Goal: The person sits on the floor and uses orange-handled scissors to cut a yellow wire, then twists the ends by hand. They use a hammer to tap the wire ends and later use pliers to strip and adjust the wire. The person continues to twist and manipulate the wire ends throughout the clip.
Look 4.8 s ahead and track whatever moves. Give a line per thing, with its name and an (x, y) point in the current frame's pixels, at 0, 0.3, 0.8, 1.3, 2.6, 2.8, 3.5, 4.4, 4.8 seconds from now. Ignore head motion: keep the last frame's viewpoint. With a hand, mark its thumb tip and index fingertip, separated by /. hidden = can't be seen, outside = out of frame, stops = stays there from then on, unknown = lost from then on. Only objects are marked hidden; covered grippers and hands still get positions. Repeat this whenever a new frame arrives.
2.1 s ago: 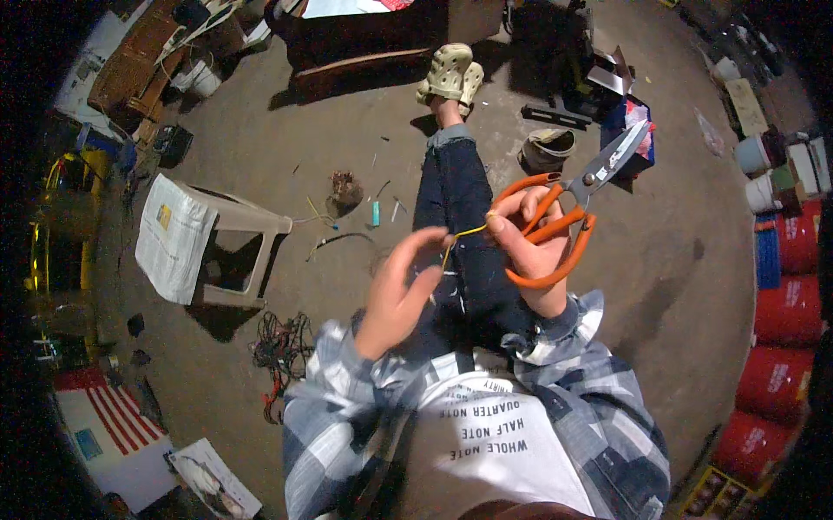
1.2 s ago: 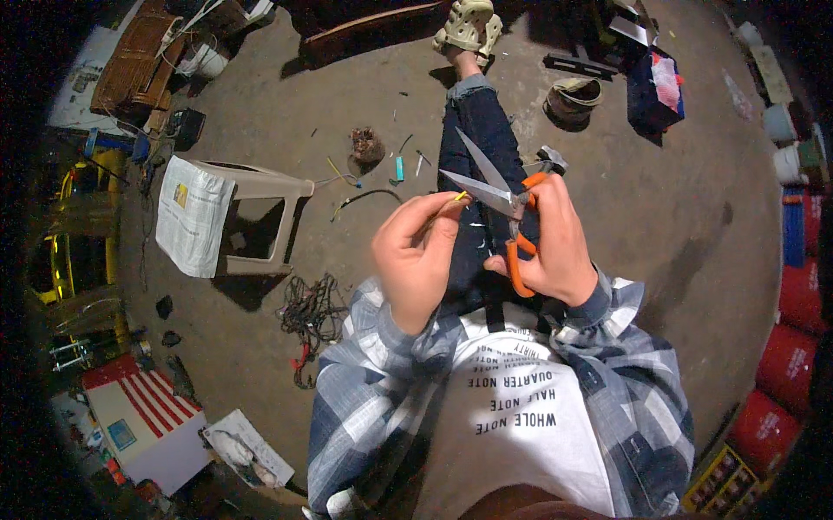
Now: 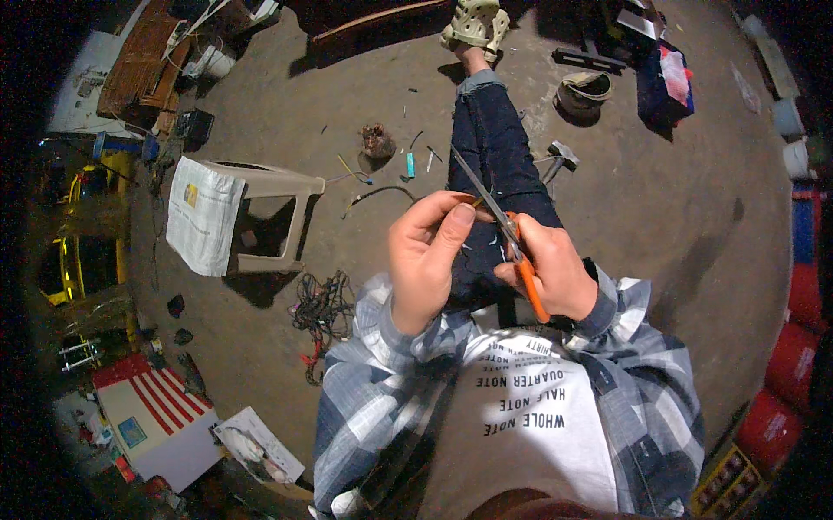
orange-handled scissors: (509, 231) (511, 228) (506, 249) (505, 253) (511, 238) (509, 240) (511, 254) (507, 259) (509, 270)
short yellow wire: (471, 201) (479, 199) (468, 219) (463, 249) hidden hidden (465, 244) (471, 241) (475, 262)
left hand: (465, 210)/(477, 206) (466, 217)/(478, 206) (454, 224)/(469, 224) (447, 246)/(464, 255) (457, 246)/(460, 223) (455, 241)/(461, 222) (460, 246)/(470, 237) (466, 247)/(477, 238) (470, 262)/(482, 255)
right hand: (492, 275)/(505, 234) (494, 275)/(515, 224) (505, 285)/(507, 275) (552, 243)/(512, 316) (496, 282)/(532, 219) (494, 282)/(528, 223) (498, 284)/(510, 264) (494, 296)/(509, 268) (497, 316)/(512, 274)

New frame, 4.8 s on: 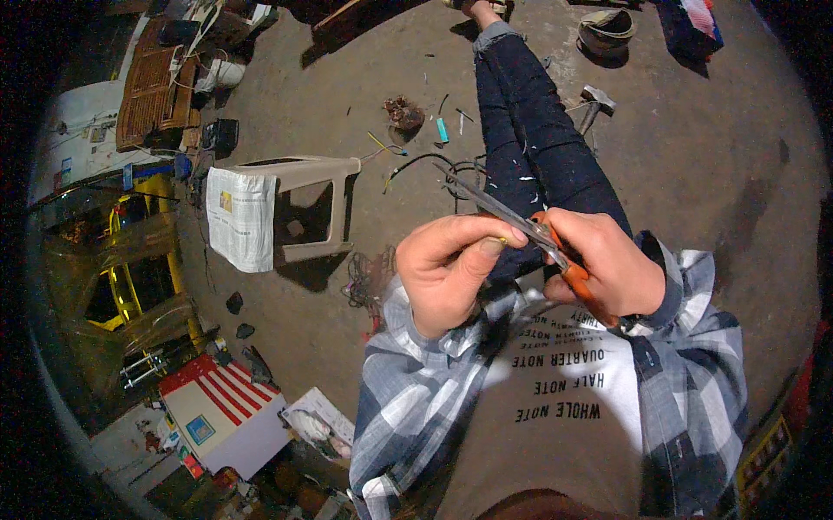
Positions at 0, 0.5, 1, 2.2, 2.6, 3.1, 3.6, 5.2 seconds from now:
orange-handled scissors: (545, 240) (543, 239) (540, 238) (543, 224) (541, 219) (539, 219) (538, 220) (546, 245)
short yellow wire: (500, 240) (493, 234) (491, 226) (488, 236) (475, 237) (457, 238) hidden (499, 220)
left hand: (494, 241)/(507, 232) (484, 241)/(501, 228) (473, 230)/(495, 222) (479, 226)/(485, 205) (483, 230)/(476, 208) (489, 226)/(474, 206) (482, 220)/(475, 206) (486, 229)/(498, 221)
right hand: (535, 294)/(549, 245) (535, 288)/(548, 246) (535, 281)/(542, 248) (536, 279)/(556, 223) (534, 272)/(561, 203) (532, 273)/(559, 203) (533, 272)/(558, 205) (545, 280)/(547, 283)

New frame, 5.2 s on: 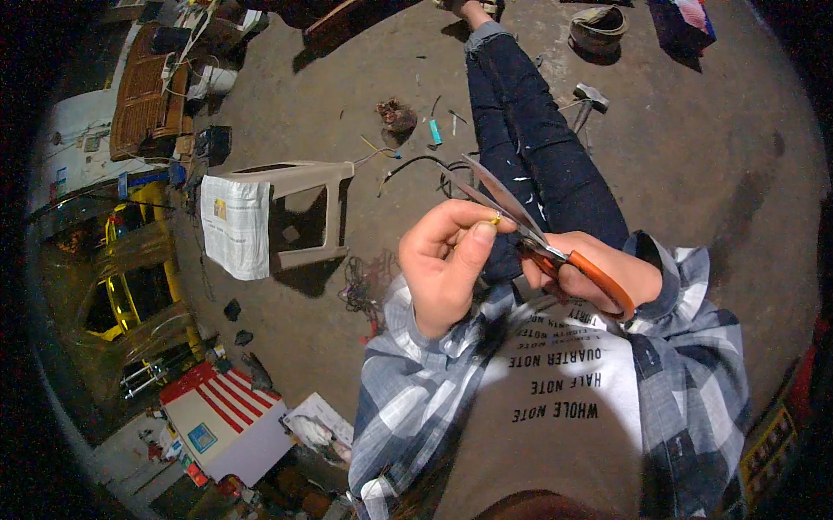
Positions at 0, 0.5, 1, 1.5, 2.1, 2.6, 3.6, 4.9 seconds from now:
orange-handled scissors: (541, 244) (540, 240) (609, 162) (634, 172) (609, 200) stops
short yellow wire: (493, 221) (480, 231) (468, 217) (423, 212) (452, 207) (453, 212) (483, 196) (490, 226)
left hand: (481, 230)/(493, 221) (495, 227)/(501, 213) (428, 177)/(448, 173) (367, 184)/(377, 181) (386, 164)/(397, 158) (364, 175)/(372, 169) (477, 209)/(478, 195) (469, 234)/(492, 229)
right hand: (541, 280)/(543, 282) (542, 274)/(549, 280) (592, 167)/(590, 176) (628, 170)/(646, 183) (491, 200)/(482, 176) (508, 238)/(496, 231) (496, 203)/(490, 180) (503, 229)/(499, 212)

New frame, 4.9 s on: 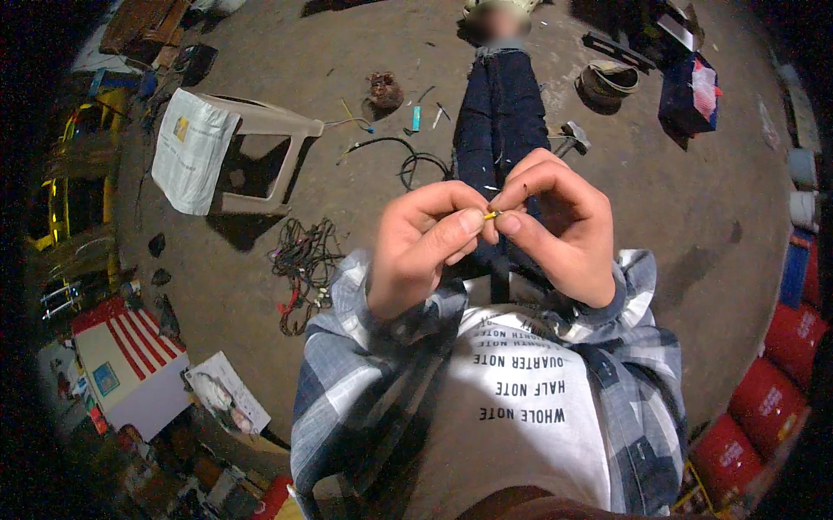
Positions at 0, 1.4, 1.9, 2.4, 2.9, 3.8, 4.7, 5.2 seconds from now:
short yellow wire: (489, 214) (507, 212) (499, 203) (518, 219) (517, 205) (512, 181) (523, 193) (513, 210)
left hand: (467, 216)/(487, 218) (483, 222)/(493, 209) (483, 207)/(489, 197) (508, 222)/(506, 221) (504, 215)/(509, 202) (503, 185)/(505, 182) (509, 202)/(511, 189) (498, 206)/(501, 184)
right hand: (502, 220)/(502, 203) (521, 211)/(522, 206) (529, 199)/(520, 192) (534, 223)/(542, 203) (531, 210)/(535, 202) (538, 189)/(525, 194) (525, 202)/(526, 188) (522, 197)/(518, 194)

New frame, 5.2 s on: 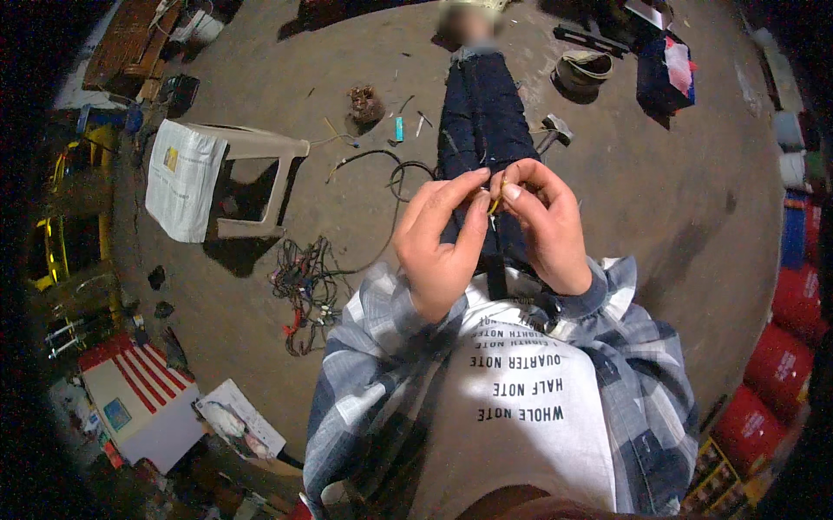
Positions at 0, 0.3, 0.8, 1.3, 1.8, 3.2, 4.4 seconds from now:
short yellow wire: (497, 201) (482, 202) (479, 202) (486, 199) hidden (379, 241) (546, 217)
left hand: (482, 200)/(482, 178) (470, 204)/(471, 181) (466, 205)/(465, 189) (475, 204)/(474, 195) (484, 199)/(483, 197) (382, 262)/(408, 211) (425, 193)/(427, 168)
right hand: (504, 188)/(502, 187) (486, 206)/(488, 196) (483, 208)/(484, 197) (492, 205)/(496, 193) (494, 204)/(501, 193) (382, 257)/(393, 238) (587, 201)/(580, 198)

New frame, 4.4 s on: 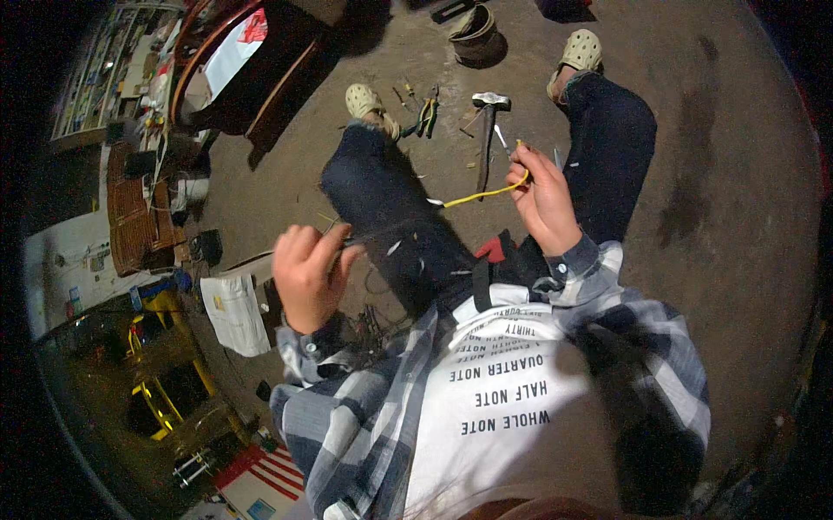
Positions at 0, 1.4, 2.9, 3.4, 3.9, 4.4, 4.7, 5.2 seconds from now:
short yellow wire: (497, 191) (512, 114) (517, 112) (513, 111) (530, 116) stops
long black cable: (358, 238) (414, 181) (418, 189) stops
left hand: (358, 248)/(341, 231) (500, 169)/(490, 168) (506, 178)/(495, 175) stops
right hand: (524, 148)/(517, 151) (507, 114)/(511, 110) (510, 111)/(513, 109) (508, 113)/(512, 108) (520, 112)/(523, 114) stops

